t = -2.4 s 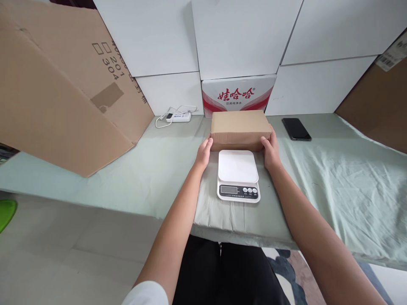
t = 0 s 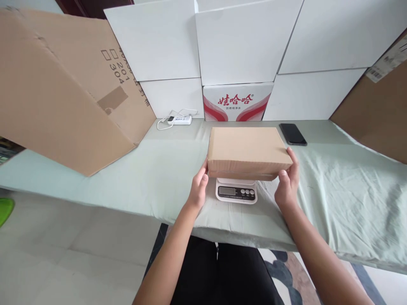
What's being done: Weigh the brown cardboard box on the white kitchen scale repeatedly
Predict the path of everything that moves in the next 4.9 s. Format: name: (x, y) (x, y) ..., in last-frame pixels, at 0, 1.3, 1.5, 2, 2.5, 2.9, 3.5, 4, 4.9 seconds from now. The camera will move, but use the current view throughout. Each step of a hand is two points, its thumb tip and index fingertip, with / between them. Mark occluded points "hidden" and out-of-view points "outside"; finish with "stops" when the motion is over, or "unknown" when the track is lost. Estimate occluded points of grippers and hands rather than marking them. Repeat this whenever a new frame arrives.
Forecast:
small plain brown cardboard box: (248, 153) (240, 134) (240, 135) (240, 135) (240, 136) (241, 135) (248, 143) (246, 156) (248, 153)
left hand: (206, 172)/(213, 157) (215, 140)/(215, 138) (212, 139)/(208, 135) (209, 139)/(206, 135) (214, 140)/(215, 137) (216, 141)/(218, 136) (210, 167)/(212, 145) (209, 180)/(210, 158) (208, 177)/(211, 158)
right hand: (278, 171)/(285, 150) (255, 143)/(267, 129) (257, 142)/(268, 129) (265, 141)/(272, 132) (263, 142)/(267, 135) (257, 144)/(265, 131) (263, 167)/(290, 140) (268, 175)/(281, 156) (286, 169)/(275, 158)

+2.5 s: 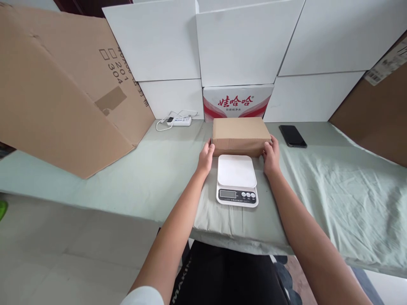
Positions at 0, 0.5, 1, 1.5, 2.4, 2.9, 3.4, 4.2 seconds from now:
small plain brown cardboard box: (240, 136) (241, 136) (249, 145) (247, 157) (249, 155) (242, 127) (239, 134) (240, 134)
left hand: (214, 141)/(215, 137) (216, 142)/(218, 137) (211, 169)/(213, 147) (209, 182)/(211, 159) (208, 180)/(212, 159) (212, 138)/(213, 133) (212, 141)/(214, 139) (212, 142)/(216, 138)
right hand: (264, 143)/(267, 135) (258, 145)/(265, 131) (265, 169)/(291, 141) (269, 177)/(282, 157) (288, 172)/(276, 159) (267, 138)/(265, 124) (259, 142)/(259, 133) (257, 145)/(264, 129)

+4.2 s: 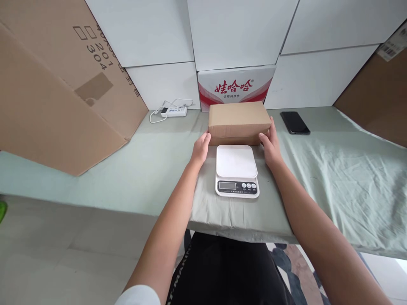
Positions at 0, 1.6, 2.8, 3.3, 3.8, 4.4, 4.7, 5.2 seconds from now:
small plain brown cardboard box: (238, 123) (255, 102) (240, 124) (240, 124) (245, 120) (245, 143) stops
left hand: (209, 132)/(213, 128) (205, 129)/(211, 115) (197, 127)/(197, 122) (208, 130)/(211, 128) (213, 132)/(216, 126) (206, 168)/(206, 148) (206, 166)/(206, 148) (202, 165)/(200, 147)
right hand: (257, 134)/(265, 116) (286, 128)/(304, 99) unknown

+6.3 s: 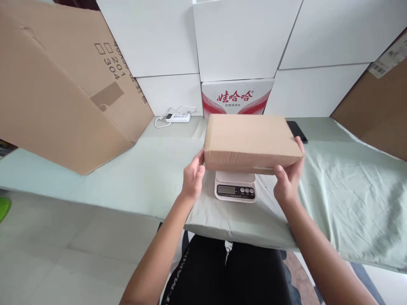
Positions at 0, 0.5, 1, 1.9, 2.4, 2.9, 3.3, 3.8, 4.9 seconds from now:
small plain brown cardboard box: (251, 144) (242, 123) (241, 131) (241, 132) (241, 132) (240, 131) (244, 127) (249, 152) (251, 119)
left hand: (203, 163)/(208, 147) (209, 137)/(212, 133) (210, 137)/(213, 135) (191, 133)/(195, 130) (205, 136)/(209, 135) unknown
right hand: (274, 167)/(296, 137) (263, 139)/(270, 119) (261, 137)/(264, 121) (268, 141)/(279, 125) (264, 140)/(267, 129) (257, 144)/(269, 126) (265, 150)/(283, 125) (274, 175)/(289, 153) (285, 143)/(296, 116)

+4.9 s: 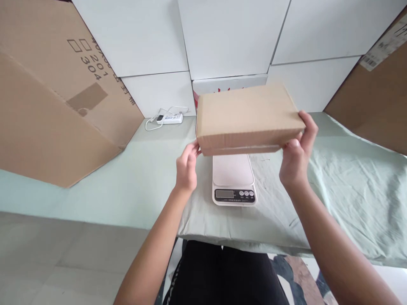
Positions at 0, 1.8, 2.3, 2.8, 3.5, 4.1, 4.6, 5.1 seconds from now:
small plain brown cardboard box: (247, 119) (237, 131) (238, 123) (245, 129) (244, 154) stops
left hand: (194, 151)/(204, 141) (207, 141)/(211, 139) (205, 141)/(210, 133) (201, 159)/(203, 151) (198, 169)/(201, 171) (177, 165)/(185, 160) (187, 160)/(194, 158) (193, 162)/(199, 158)
right hand: (283, 143)/(293, 114) (255, 142)/(261, 126) (260, 141)/(269, 121) (274, 150)/(288, 124) (275, 170)/(283, 149) (302, 157)/(298, 146) (290, 147)/(278, 153) (279, 150)/(281, 165)

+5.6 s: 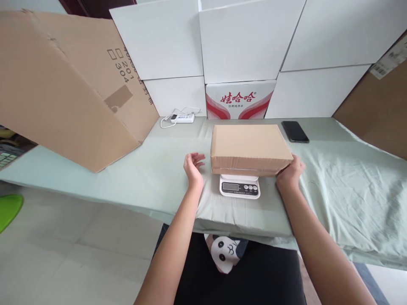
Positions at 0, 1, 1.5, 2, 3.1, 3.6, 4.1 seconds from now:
left hand: (188, 151)/(195, 158) (184, 151)/(186, 164) (186, 148)/(186, 160) (185, 145)/(189, 148) (180, 151)/(194, 141) stops
right hand: (289, 152)/(292, 166) (288, 153)/(303, 167) (284, 154)/(299, 163) (279, 151)/(294, 161) (280, 151)/(290, 156) (280, 150)/(291, 157) (281, 146)/(286, 150)

